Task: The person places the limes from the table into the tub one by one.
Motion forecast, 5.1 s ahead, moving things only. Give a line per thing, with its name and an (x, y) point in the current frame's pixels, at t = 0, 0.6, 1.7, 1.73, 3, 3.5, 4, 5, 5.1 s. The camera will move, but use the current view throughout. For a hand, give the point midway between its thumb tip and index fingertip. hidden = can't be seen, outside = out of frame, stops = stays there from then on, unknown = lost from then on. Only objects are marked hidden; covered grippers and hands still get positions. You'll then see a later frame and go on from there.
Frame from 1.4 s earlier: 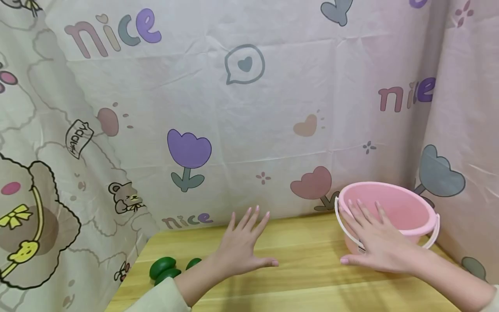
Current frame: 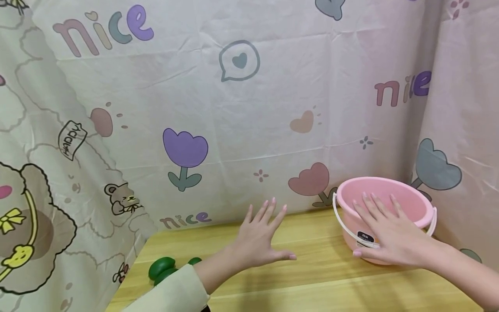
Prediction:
right hand: (352, 227) (364, 229) (387, 225) (388, 224) (399, 225) (403, 225) (408, 227) stops

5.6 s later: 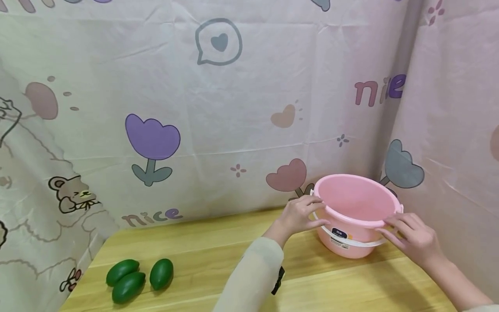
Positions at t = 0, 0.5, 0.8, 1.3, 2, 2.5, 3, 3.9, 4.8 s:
pink plastic bucket with white handle: (356, 214) (354, 214) (352, 216) (350, 218) (349, 220) (345, 221) (342, 222) (333, 223) (326, 224)
left hand: (325, 217) (325, 218) (325, 218) (322, 220) (320, 223) (317, 225) (314, 225) (307, 228) (301, 232)
right hand: (382, 229) (383, 231) (381, 233) (379, 235) (380, 238) (378, 238) (374, 238) (366, 238) (360, 240)

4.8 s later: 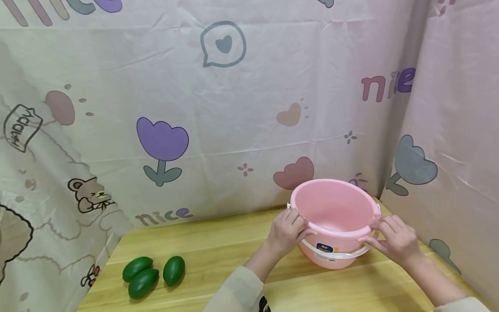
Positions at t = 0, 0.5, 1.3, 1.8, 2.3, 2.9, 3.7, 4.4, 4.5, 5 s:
pink plastic bucket with white handle: (333, 222) (329, 223) (325, 224) (323, 225) (318, 227) (315, 230) (310, 232) (305, 235) (304, 235) (298, 239)
left hand: (308, 229) (305, 232) (301, 235) (298, 237) (294, 240) (290, 245) (284, 249) (279, 253) (277, 255) (273, 259)
right hand: (367, 237) (364, 238) (359, 238) (357, 239) (352, 242) (348, 245) (344, 248) (340, 251) (339, 252) (333, 256)

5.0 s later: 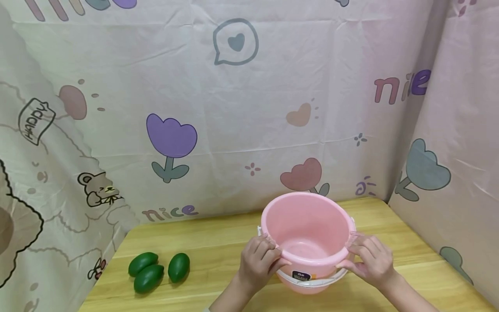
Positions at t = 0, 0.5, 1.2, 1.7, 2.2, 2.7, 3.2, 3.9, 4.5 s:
pink plastic bucket with white handle: (306, 241) (300, 245) (296, 248) (293, 252) (288, 254) stops
left hand: (280, 260) (273, 266) (268, 273) (262, 278) (258, 282) (252, 285) stops
right hand: (343, 260) (337, 264) (333, 268) (329, 273) (325, 277) (321, 284) (326, 281) (328, 267) (328, 264)

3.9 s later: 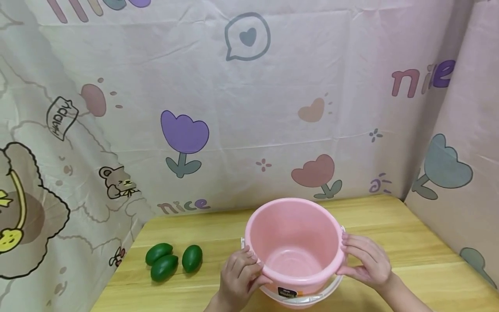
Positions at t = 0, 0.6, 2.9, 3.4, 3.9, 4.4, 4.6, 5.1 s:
pink plastic bucket with white handle: (294, 251) (296, 251) (291, 261) stops
left hand: (260, 278) (262, 275) (256, 298) (256, 299) (248, 291) (239, 283) (231, 275) (217, 262)

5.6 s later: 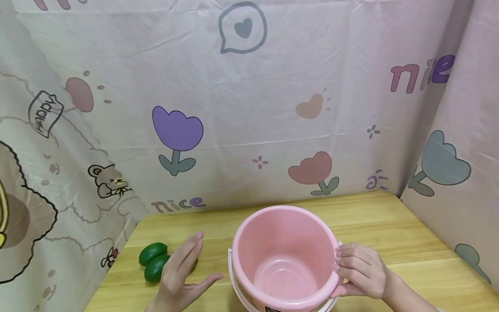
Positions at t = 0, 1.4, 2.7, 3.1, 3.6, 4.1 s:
left hand: (206, 263) (188, 248) (186, 247) (188, 248) (187, 250) (185, 252)

